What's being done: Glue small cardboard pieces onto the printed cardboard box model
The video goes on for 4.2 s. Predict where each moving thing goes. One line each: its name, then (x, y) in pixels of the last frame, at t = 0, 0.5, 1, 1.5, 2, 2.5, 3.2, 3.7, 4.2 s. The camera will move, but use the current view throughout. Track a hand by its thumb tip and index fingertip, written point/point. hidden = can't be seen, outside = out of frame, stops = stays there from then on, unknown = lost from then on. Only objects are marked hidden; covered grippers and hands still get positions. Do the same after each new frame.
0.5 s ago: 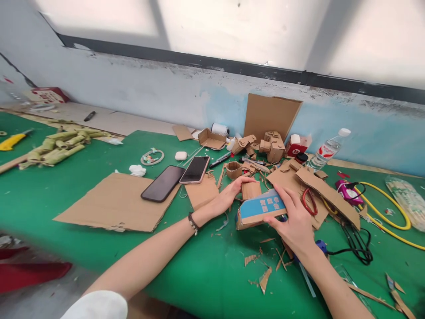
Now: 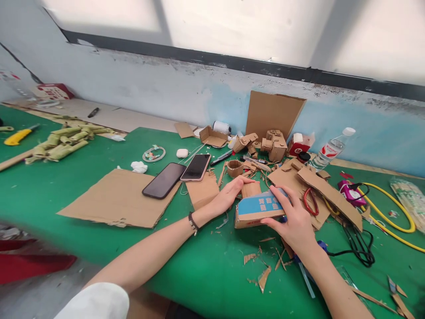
left hand: (244, 179)/(255, 183) (246, 179)/(255, 178) (253, 186)/(260, 182) (256, 189)/(259, 183) (256, 191)/(259, 185) (249, 184)/(259, 184) (244, 176)/(253, 173) (247, 176)/(253, 178) (208, 159)/(200, 153)

